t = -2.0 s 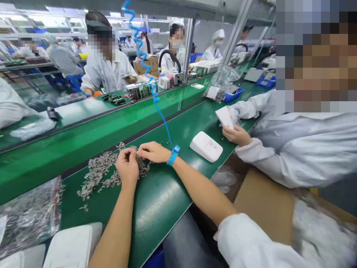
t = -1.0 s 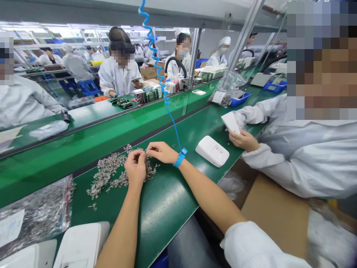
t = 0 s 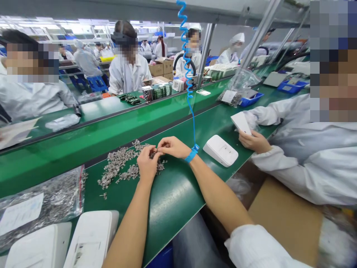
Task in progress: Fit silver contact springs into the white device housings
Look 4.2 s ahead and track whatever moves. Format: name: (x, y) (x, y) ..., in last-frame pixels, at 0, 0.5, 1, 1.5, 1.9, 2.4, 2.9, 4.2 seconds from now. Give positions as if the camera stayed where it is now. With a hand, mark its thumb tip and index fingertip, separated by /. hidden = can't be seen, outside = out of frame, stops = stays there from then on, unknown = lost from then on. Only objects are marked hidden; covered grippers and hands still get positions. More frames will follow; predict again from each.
small tangle of silver contact springs: (155, 152) (153, 149) (158, 150) (163, 152) (160, 148) (158, 143) (154, 145) (155, 146)
left hand: (160, 150)/(155, 147) (153, 150)/(155, 147) (154, 155)/(158, 148) (161, 152)/(162, 153) (159, 150)/(161, 148) (155, 146)/(155, 147) (156, 147)/(154, 143) (156, 150)/(158, 153)
right hand: (157, 150)/(158, 150) (159, 145)/(156, 143) (170, 159)/(169, 159) (165, 151)/(164, 150) (162, 147)/(163, 145) (160, 140)/(161, 140) (159, 143)/(157, 144) (156, 145)/(158, 144)

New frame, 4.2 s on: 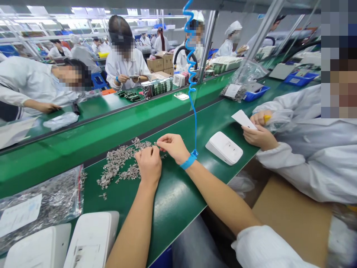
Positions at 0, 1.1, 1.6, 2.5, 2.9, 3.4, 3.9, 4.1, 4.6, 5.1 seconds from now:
left hand: (156, 149)/(159, 152) (154, 147)/(157, 148) (151, 146)/(153, 145) (156, 149)/(160, 148) (158, 150)/(162, 149) (158, 149)/(162, 151) (154, 148)/(157, 148) (155, 148)/(158, 149) (152, 147)/(154, 153) (155, 148)/(158, 150)
right hand: (156, 143)/(158, 143) (156, 147)/(157, 145) (154, 148)/(155, 144) (160, 148)/(162, 143) (172, 140)/(171, 137) (160, 147)/(159, 146) (156, 149)/(158, 145) (157, 147)/(158, 144) (151, 146)/(152, 145) (157, 144)/(162, 146)

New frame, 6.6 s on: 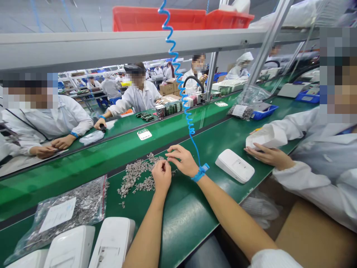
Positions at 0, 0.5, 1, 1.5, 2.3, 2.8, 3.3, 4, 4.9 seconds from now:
small tangle of silver contact springs: (166, 161) (173, 163) (172, 164) (168, 164) (170, 162) (169, 160) (164, 159) (167, 163) (169, 164)
left hand: (167, 162)/(169, 166) (174, 163)/(175, 168) (171, 164)/(172, 168) (169, 163)/(170, 166) (171, 164)/(174, 167) (168, 162)/(171, 161) (164, 160)/(167, 164) (170, 164)/(170, 170) (169, 163)/(172, 168)
right hand: (170, 157)/(165, 157) (172, 162)/(174, 162) (167, 156)/(177, 164) (167, 162)/(172, 164) (169, 161)/(172, 160) (170, 159)/(172, 160) (168, 158)/(165, 160) (171, 163)/(168, 164) (169, 164)/(172, 163)

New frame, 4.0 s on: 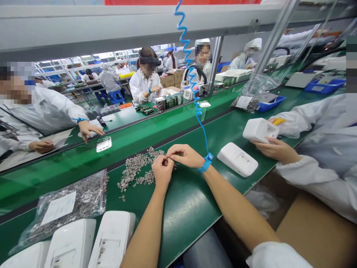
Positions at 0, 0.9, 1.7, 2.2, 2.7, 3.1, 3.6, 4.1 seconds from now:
left hand: (169, 159)/(170, 164) (169, 158)/(172, 163) (170, 159)/(174, 157) (170, 158)/(173, 160) stops

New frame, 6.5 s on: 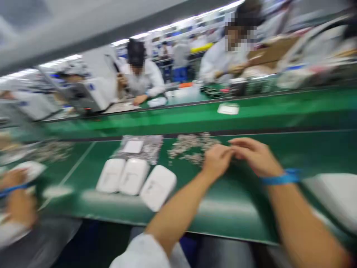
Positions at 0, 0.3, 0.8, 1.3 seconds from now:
left hand: (229, 149)/(229, 151) (237, 148)/(240, 148) (235, 147)/(236, 150) (234, 149)/(235, 155)
right hand: (219, 145)/(216, 149) (244, 144)/(243, 145) (238, 148)/(240, 144) (243, 149)/(241, 148)

